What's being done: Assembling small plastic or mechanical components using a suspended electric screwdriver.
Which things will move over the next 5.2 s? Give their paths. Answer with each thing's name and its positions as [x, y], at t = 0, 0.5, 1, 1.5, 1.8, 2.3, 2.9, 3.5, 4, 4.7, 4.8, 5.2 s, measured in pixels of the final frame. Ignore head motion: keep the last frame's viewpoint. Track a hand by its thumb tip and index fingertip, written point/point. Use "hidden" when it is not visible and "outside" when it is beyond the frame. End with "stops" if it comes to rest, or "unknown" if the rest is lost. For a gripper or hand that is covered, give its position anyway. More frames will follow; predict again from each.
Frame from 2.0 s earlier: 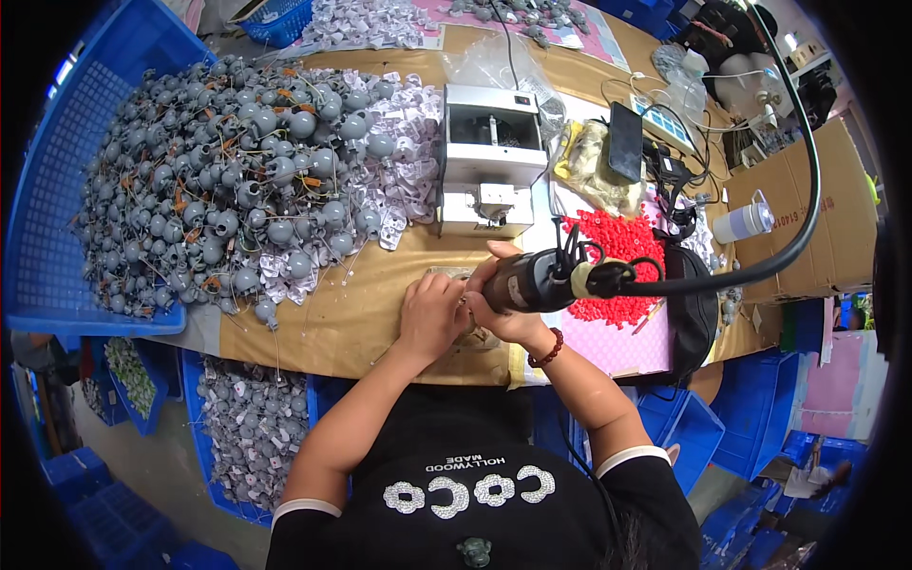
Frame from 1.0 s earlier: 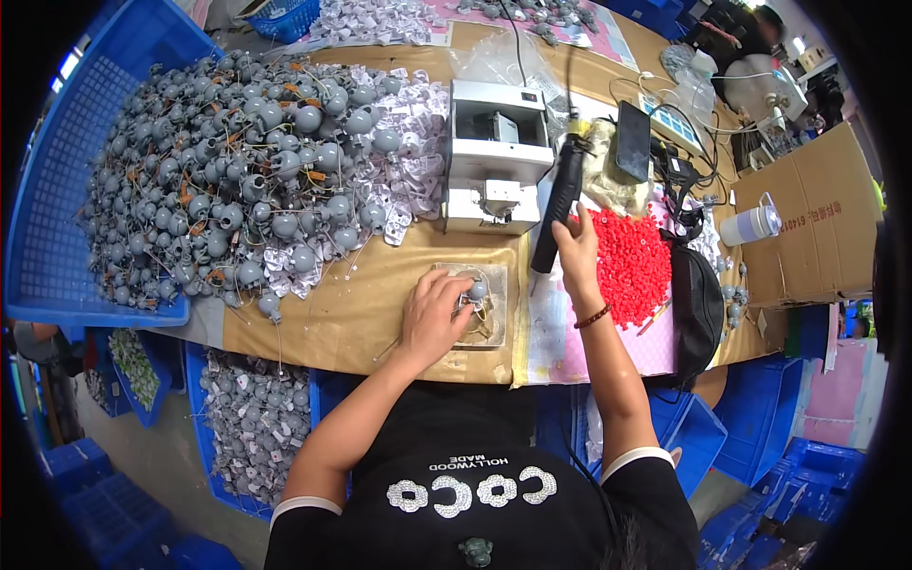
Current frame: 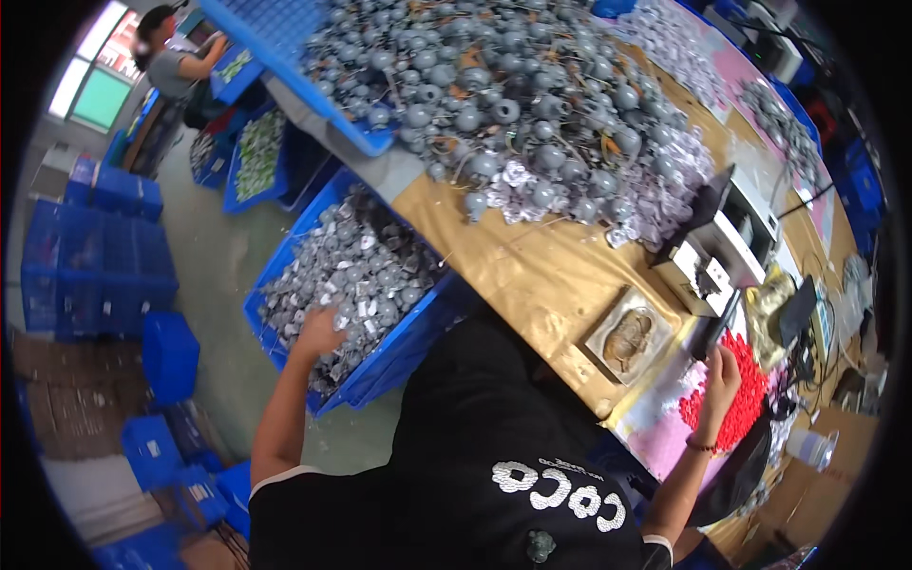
grey plastic toy with string: hidden hidden hidden hidden hidden hidden hidden [716, 104] [716, 296] [592, 355] [595, 355] [608, 348]
small white gearbox: hidden hidden hidden [593, 254] [587, 264] [630, 338] [632, 330] [649, 338] [649, 338] [636, 329] stops
tiny red plastic piece: hidden hidden hidden [700, 366] [688, 372] [675, 367] [633, 335] [647, 338] [647, 338] hidden hidden hidden
left hand: [354, 326]/[350, 309] [585, 317]/[592, 308] [624, 249]/[630, 241] [589, 268]/[605, 257] [573, 277]/[583, 264] [618, 336]/[628, 324] [646, 275]/[656, 263] [722, 48]/[726, 51] [667, 368]/[706, 352] [601, 364]/[612, 341] stops
right hand: [716, 354]/[714, 349] [715, 381]/[714, 375] [714, 384]/[716, 376] [696, 374]/[699, 369] [681, 376]/[685, 373] [665, 371]/[670, 370] [622, 348]/[630, 339] [665, 343]/[673, 334] [719, 319]/[721, 284] [629, 355]/[634, 337] [629, 353]/[634, 335] [625, 362]/[630, 337]

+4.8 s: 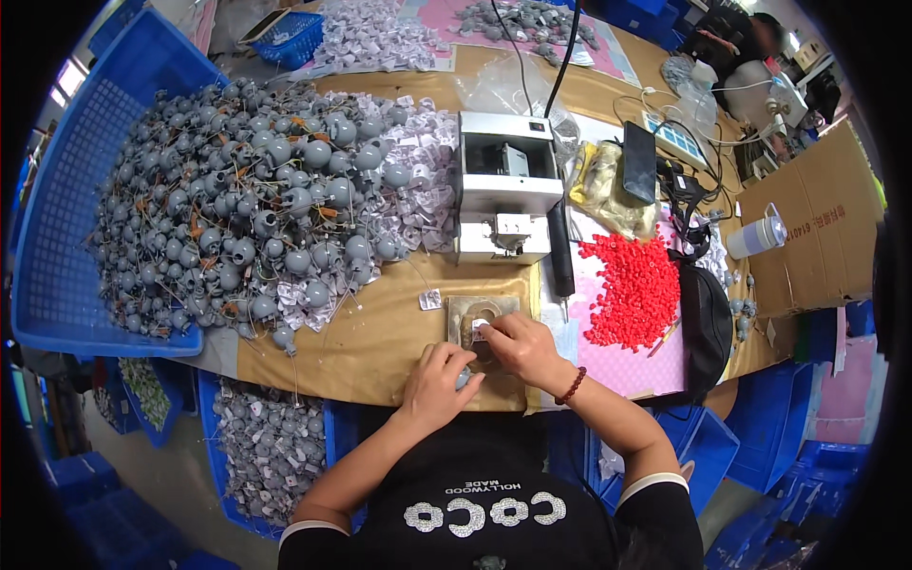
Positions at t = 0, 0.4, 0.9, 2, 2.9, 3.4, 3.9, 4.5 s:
black electric screwdriver: [560, 249] [560, 249] [560, 249] [560, 249] [560, 249] [560, 241] [619, 212] [585, 202]
grey plastic toy with string: [465, 376] [471, 360] [523, 321] [529, 306] [490, 317] stops
left hand: [477, 377]/[470, 357] [472, 373]/[474, 358] [469, 367]/[477, 334] [468, 354]/[481, 334] [480, 341]/[481, 317] stops
right hand: [494, 347]/[484, 333] [498, 356]/[483, 335] [500, 359]/[490, 346] [521, 318]/[516, 296] [486, 328]/[498, 301] [546, 229]/[563, 208] [546, 217]/[585, 173] [517, 218]/[545, 168]

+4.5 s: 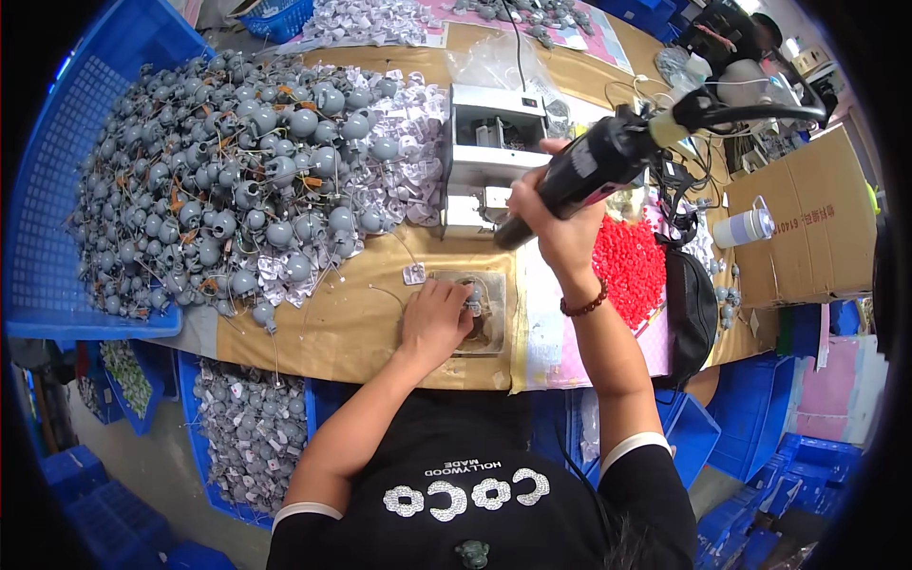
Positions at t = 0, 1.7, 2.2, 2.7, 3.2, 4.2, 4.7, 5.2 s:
black electric screwdriver: [581, 174] [546, 295] [577, 254] [674, 230] [622, 187] [549, 232] stops
grey plastic toy with string: [472, 298] [470, 301] [474, 297] [472, 298] [474, 306] [473, 308] [303, 463] hidden
left hand: [465, 315]/[468, 294] [464, 313]/[465, 295] [466, 318]/[466, 291] [464, 320]/[465, 292] [463, 322]/[464, 296] [462, 322]/[464, 301] [314, 461]/[311, 443] [420, 285]/[404, 273]
right hand: [509, 189]/[539, 141] [474, 308]/[491, 283] [522, 238]/[568, 207] [599, 187]/[677, 151] [598, 175]/[608, 166] [483, 279]/[483, 278] [577, 259]/[578, 251] [590, 254]/[587, 250]

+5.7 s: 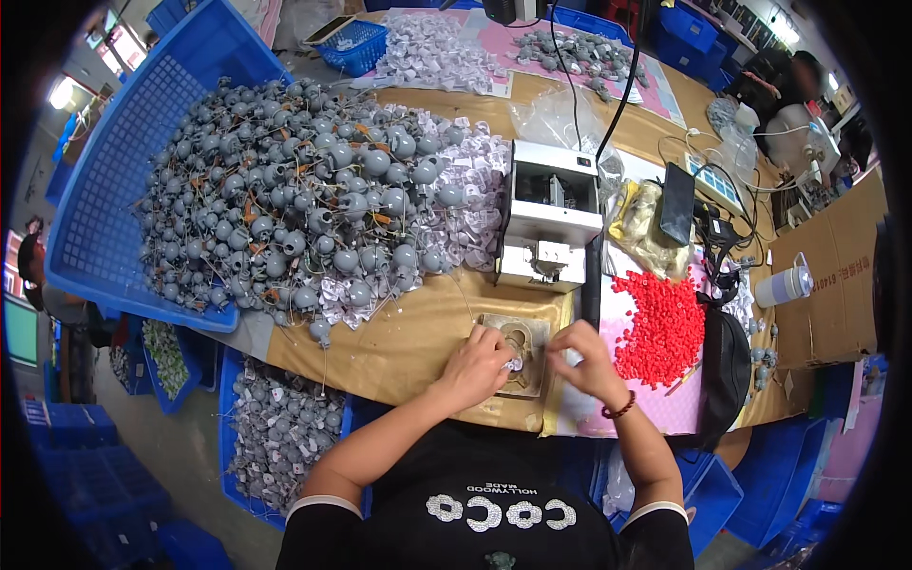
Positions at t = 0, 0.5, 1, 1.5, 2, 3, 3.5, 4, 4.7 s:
grey plastic toy with string: hidden hidden [295, 188] [370, 269] [473, 369] [494, 378] [525, 360] [555, 358] [525, 341]
tiny red plastic piece: [549, 351] [514, 351] [510, 352] [510, 352] [510, 352] hidden hidden hidden hidden
left hand: [503, 369]/[511, 354] [432, 298]/[432, 282] [300, 138]/[296, 146] [509, 313]/[508, 281] [498, 373]/[491, 330] [484, 380]/[489, 370] [494, 378]/[509, 352] stops
right hand: [554, 357]/[557, 350] [523, 369]/[516, 356] [527, 356]/[527, 339] [537, 305]/[526, 266] [525, 348]/[518, 330] [524, 376]/[520, 364] [550, 362]/[541, 343] [561, 372]/[553, 348] [529, 348]/[525, 324]

